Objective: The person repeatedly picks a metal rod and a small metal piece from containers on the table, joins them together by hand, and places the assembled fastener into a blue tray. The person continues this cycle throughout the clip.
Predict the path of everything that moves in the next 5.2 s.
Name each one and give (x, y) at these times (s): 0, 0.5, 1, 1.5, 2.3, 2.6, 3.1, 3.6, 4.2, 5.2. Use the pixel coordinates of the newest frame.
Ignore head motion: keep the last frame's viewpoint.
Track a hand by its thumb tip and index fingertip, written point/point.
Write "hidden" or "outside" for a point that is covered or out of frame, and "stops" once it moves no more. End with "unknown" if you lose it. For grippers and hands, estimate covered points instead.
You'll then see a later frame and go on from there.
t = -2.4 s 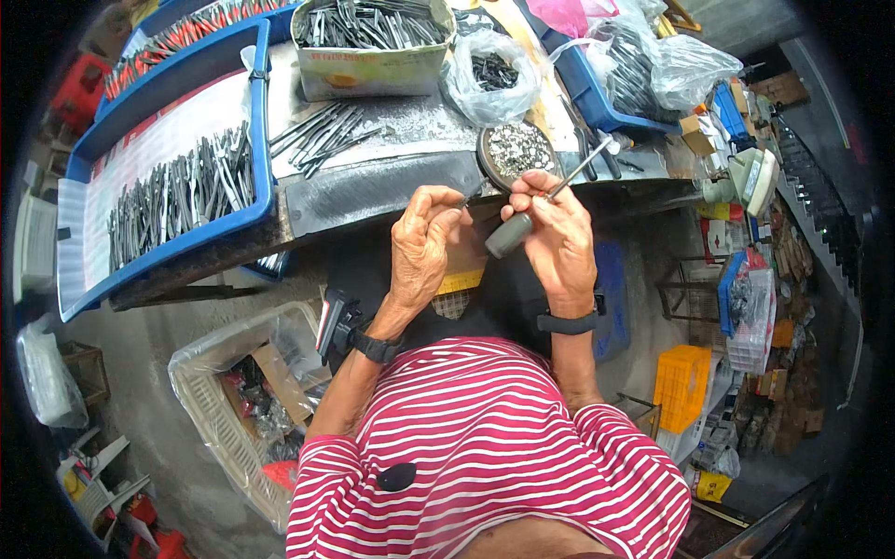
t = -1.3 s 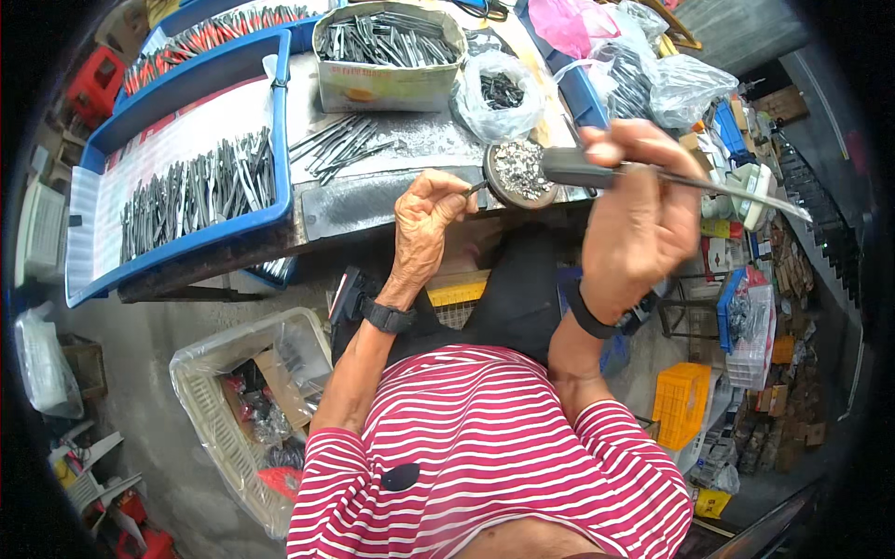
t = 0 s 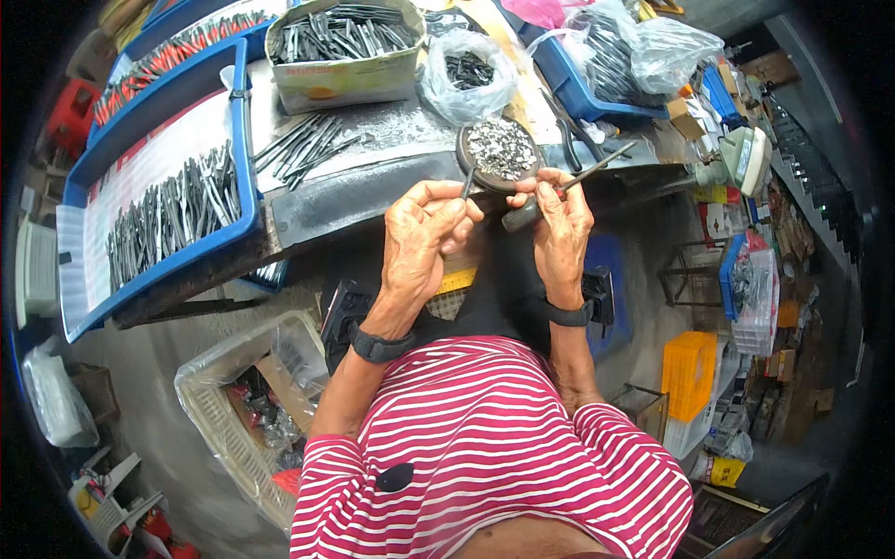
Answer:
black-handled metal file tool: (565, 186) (553, 178) (525, 181) (517, 186) (538, 180) (546, 177) (550, 182) (555, 193) (525, 198) (504, 178)
thin dark metal rod: (466, 189) (476, 203) (478, 206) (470, 207) hidden hidden (476, 205) (476, 203) (469, 204) (450, 196)
left hand: (459, 199)/(459, 190) (469, 214)/(471, 206) (470, 219)/(472, 211) (463, 219)/(465, 211) unknown
right hand: (544, 185)/(540, 170) (530, 193)/(528, 172) (530, 195)/(523, 169) (525, 199)/(520, 177) (518, 192)/(517, 185) (520, 189)/(518, 183) (523, 179)/(522, 180) (531, 189)/(531, 187) (474, 213)/(481, 205) (459, 198)/(466, 173)

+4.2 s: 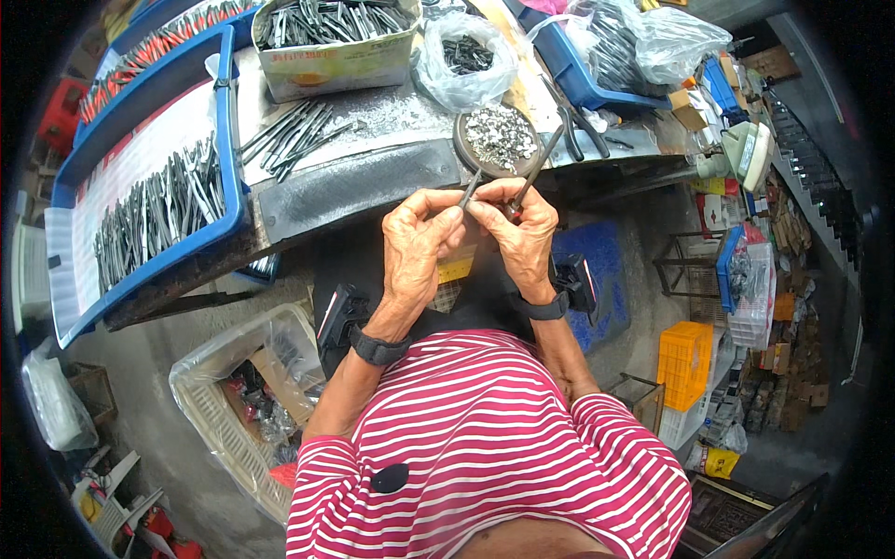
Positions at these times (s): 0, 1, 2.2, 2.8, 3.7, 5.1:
black-handled metal file tool: (526, 189) (504, 167) (479, 152) (480, 152) (468, 131) (483, 132)
thin dark metal rod: (467, 194) (447, 186) (423, 158) (423, 159) (408, 145) (390, 143)
left hand: (459, 211)/(463, 199) (437, 206)/(439, 192) (415, 174)/(417, 164) (414, 181)/(417, 169) (398, 169)/(401, 155) (390, 163)/(389, 149)
right hand: (472, 204)/(480, 195) (456, 188)/(464, 162) (429, 164)/(440, 136) (429, 166)/(443, 142) (418, 153)/(430, 122) (435, 138)/(435, 125)

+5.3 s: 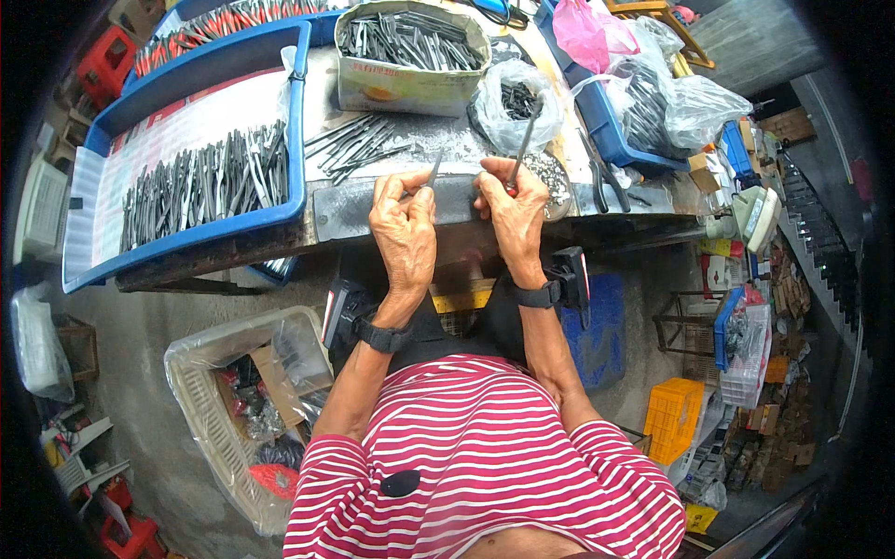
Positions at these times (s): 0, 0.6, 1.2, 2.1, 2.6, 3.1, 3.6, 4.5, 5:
black-handled metal file tool: (516, 168) (457, 149) (442, 146) (464, 148) (503, 162) (504, 177) (516, 189) stops
thin dark metal rod: (432, 175) (427, 183) (422, 185) (421, 179) (451, 181) (458, 183) (465, 188) (466, 178) (465, 180)
left hand: (428, 192)/(431, 178) (417, 207)/(420, 195) (412, 206)/(414, 194) (416, 202)/(415, 190) (443, 198)/(443, 190) (451, 200)/(449, 189) stops
right hand: (484, 173)/(484, 164) (454, 163)/(468, 161) (449, 157)/(459, 156) (456, 159)/(471, 166) (463, 188)/(467, 183) (464, 192)/(472, 180) (468, 196)/(480, 183) (473, 186)/(482, 167) (471, 189)/(476, 170)

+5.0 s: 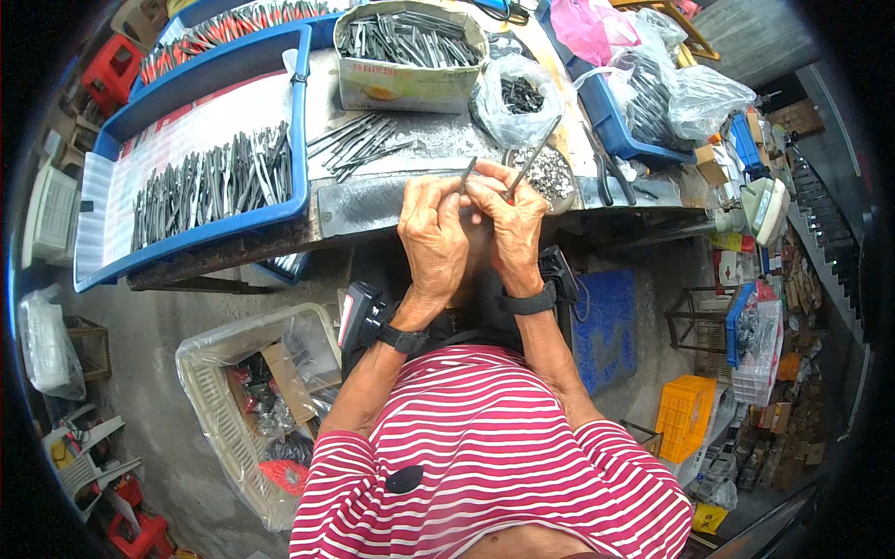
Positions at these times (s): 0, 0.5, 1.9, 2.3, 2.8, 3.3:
black-handled metal file tool: (519, 176) (511, 176) (504, 173) (490, 184) (499, 171) (669, 439)
thin dark metal rod: (466, 175) (464, 170) (459, 173) (458, 193) (465, 187) hidden
left hand: (450, 196)/(457, 184) (449, 189)/(452, 182) (450, 195)/(454, 187) (455, 199)/(460, 188) (455, 195)/(459, 186) (402, 154)/(407, 146)
right hand: (472, 184)/(477, 165) (473, 179)/(466, 169) (462, 183)/(462, 180) (468, 181)/(466, 193) (477, 174)/(467, 194) (652, 474)/(664, 497)

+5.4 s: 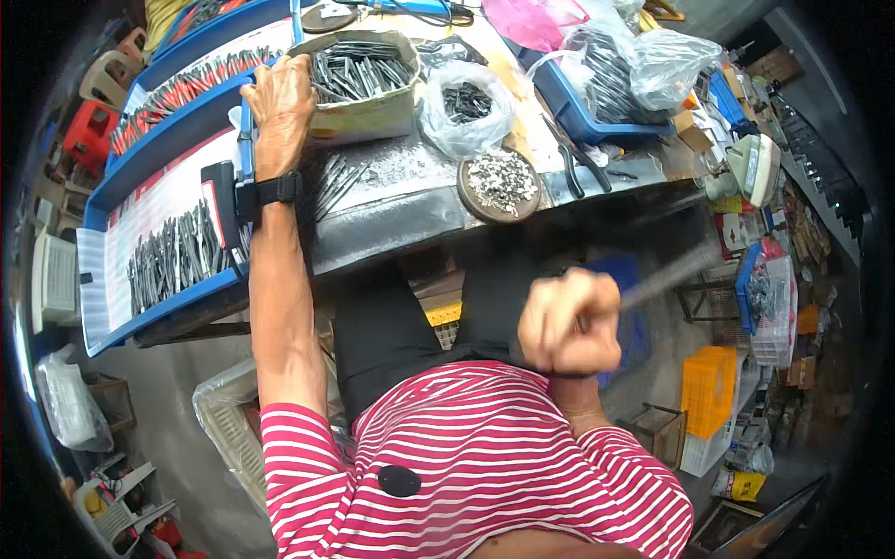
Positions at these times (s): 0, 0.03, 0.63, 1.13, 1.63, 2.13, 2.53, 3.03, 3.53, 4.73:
black-handled metal file tool: (615, 305) (608, 278) (533, 215) (526, 217) (529, 220) (525, 225) (526, 221) (530, 209) (511, 229) (504, 231)
thin dark metal rod: hidden hidden hidden (325, 137) (363, 189) (394, 231) (422, 265) (446, 260) (455, 243) (454, 251)
left hand: (300, 83)/(304, 69) (297, 83)/(302, 69) (304, 99)/(306, 89) (293, 152)/(291, 146) (320, 190)/(323, 178) (370, 216)/(362, 195) (410, 234)/(403, 212) (448, 246)/(448, 237) (457, 252)/(452, 235) (458, 258)/(452, 243)
right hand: (589, 344)/(581, 345) (563, 308)/(563, 314) (519, 221)/(521, 205) (518, 224)/(522, 208) (519, 225)/(526, 209) (512, 228)/(517, 209) (514, 225)/(516, 213) (517, 216)/(521, 211) (469, 244)/(467, 246) (467, 248)/(465, 248)

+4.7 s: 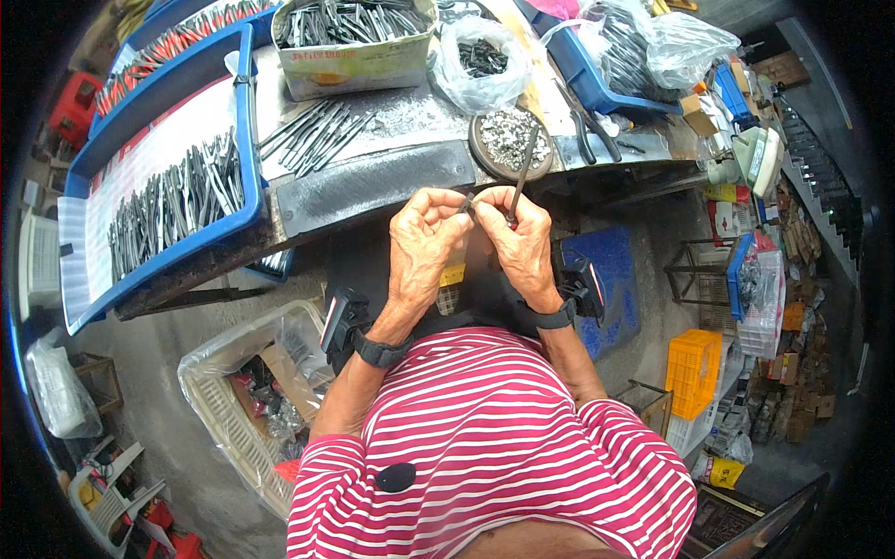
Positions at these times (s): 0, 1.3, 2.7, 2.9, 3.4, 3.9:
black-handled metal file tool: (519, 189) (517, 192) (559, 174) (551, 178) (565, 173) (565, 164)
right hand: (479, 204)/(476, 205) (478, 209)/(470, 212) (544, 177)/(543, 161) (542, 177)/(541, 164) (545, 177)/(543, 168) (543, 169)/(542, 169)

